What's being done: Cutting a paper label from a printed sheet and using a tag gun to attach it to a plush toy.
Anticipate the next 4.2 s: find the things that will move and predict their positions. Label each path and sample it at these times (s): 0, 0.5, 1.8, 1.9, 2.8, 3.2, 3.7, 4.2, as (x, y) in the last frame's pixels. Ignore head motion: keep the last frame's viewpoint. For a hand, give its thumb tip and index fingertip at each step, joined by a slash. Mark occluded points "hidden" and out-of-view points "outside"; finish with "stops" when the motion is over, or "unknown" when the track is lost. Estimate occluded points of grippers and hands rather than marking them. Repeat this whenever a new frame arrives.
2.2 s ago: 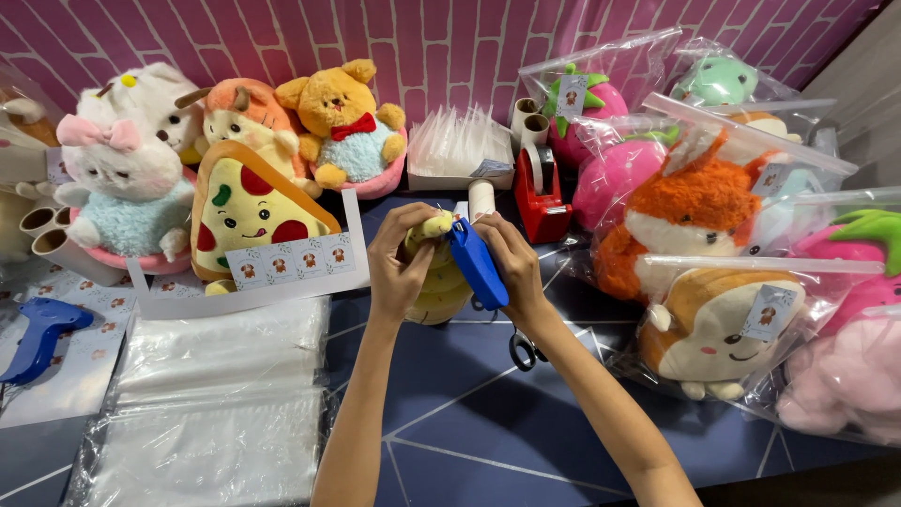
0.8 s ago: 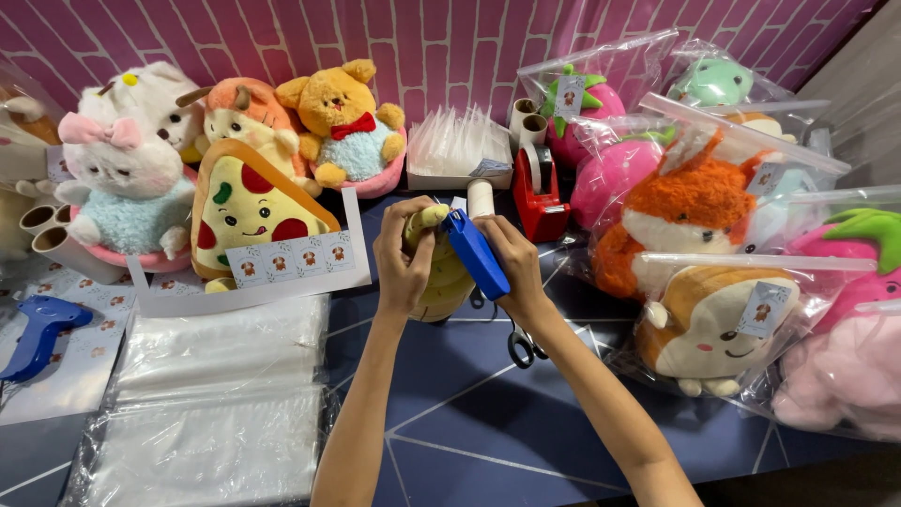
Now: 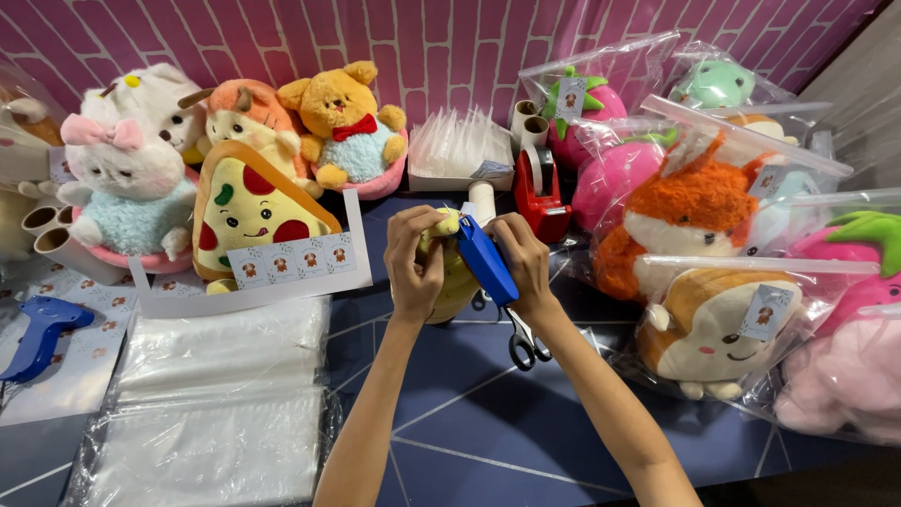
left hand: (436, 235)/(445, 220) (437, 233)/(449, 220) (441, 240)/(450, 223) (442, 241)/(452, 223) (447, 237)/(454, 219) (440, 234)/(444, 213) (427, 226)/(427, 210) (421, 221)/(416, 210)
right hand: (474, 242)/(485, 238) (476, 242)/(492, 242) (477, 243)/(484, 240) (478, 243)/(484, 240) (478, 242)/(487, 239) (473, 242)/(485, 236) (451, 254)/(471, 242) (451, 261)/(469, 246)

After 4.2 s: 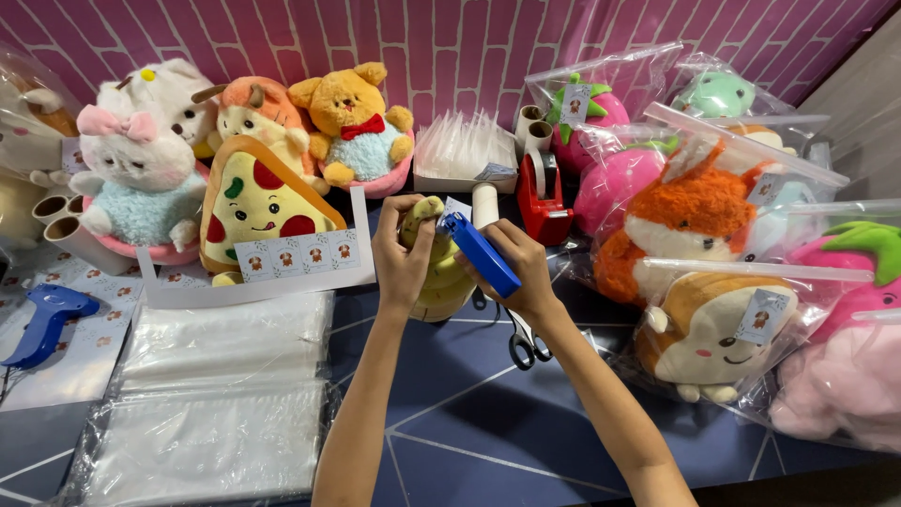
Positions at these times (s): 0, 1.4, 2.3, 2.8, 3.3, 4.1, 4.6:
blue tag gun: (481, 256) (546, 239) (534, 261) (549, 267) stops
small blue printed paper label: hidden (430, 199) (433, 206) (447, 210) stops
left hand: (429, 216)/(424, 205) (416, 201)/(394, 186) (414, 186)/(411, 183) (432, 189)/(431, 185) (425, 184)/(416, 183) (431, 178)/(406, 184) (430, 179)/(404, 183)
right hand: (457, 256)/(474, 241) (519, 240)/(532, 235) (533, 260)/(563, 232) (465, 216)/(463, 183) (444, 226)/(455, 227) (439, 239)/(453, 216) (438, 256)/(463, 199)

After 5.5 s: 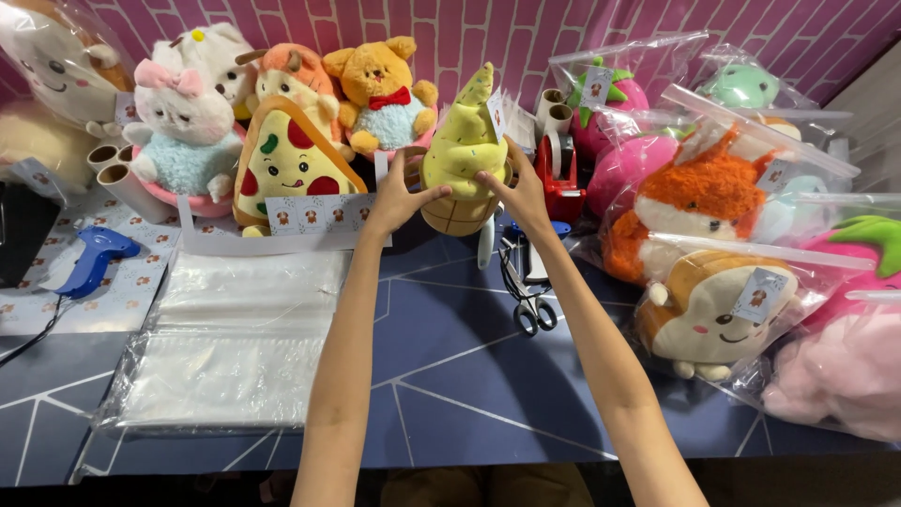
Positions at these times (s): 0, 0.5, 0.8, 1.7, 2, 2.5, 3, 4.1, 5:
yellow ice cream cone plush: (463, 161) (448, 160) (449, 160) (464, 151) (467, 148) (472, 132) (473, 131) (469, 129) (467, 128)
small blue printed paper label: (497, 115) (464, 112) (465, 112) (477, 102) (483, 100) (481, 84) (485, 87) (477, 79) (475, 79)
lint roller with light blue handle: (487, 234) (487, 234) (489, 195) (525, 200) (521, 216) stops
left hand: (454, 185)/(425, 144) (438, 181)/(412, 150) (437, 184)/(408, 150) (450, 167)/(427, 140) (447, 167)/(419, 141) (444, 166)/(433, 131) (438, 164)/(432, 125) (440, 150)/(421, 128) (440, 162)/(411, 141)
right hand: (473, 171)/(503, 133) (482, 158)/(490, 141) (468, 230)/(486, 227) (519, 239)/(530, 232) (491, 188)/(509, 161) (499, 172)/(514, 140) (501, 172)/(512, 149) (501, 174)/(523, 145) (502, 175)/(519, 147)

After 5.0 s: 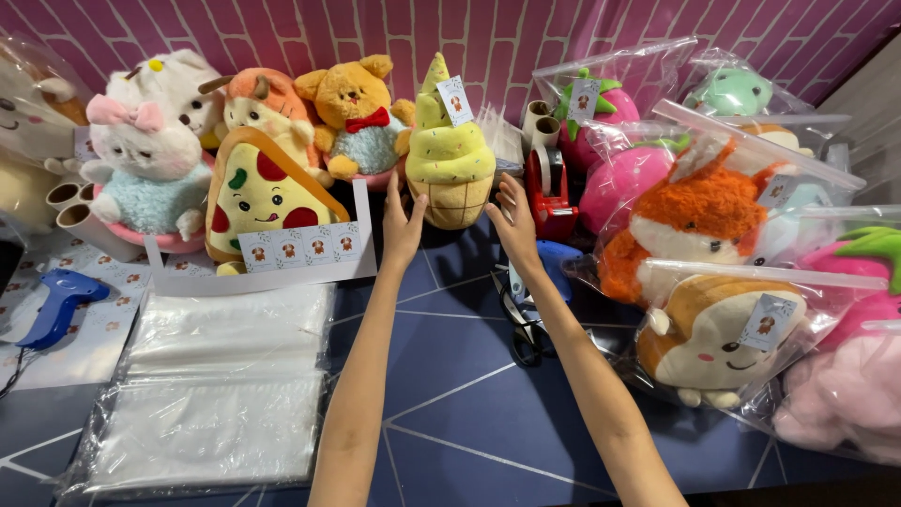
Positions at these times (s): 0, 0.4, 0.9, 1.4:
left hand: (422, 191)/(391, 169) (418, 219)/(418, 183) (363, 316)/(365, 304) (317, 340)/(308, 329)
right hand: (489, 202)/(506, 171) (500, 204)/(512, 172) (444, 346)/(438, 334) (443, 345)/(439, 333)

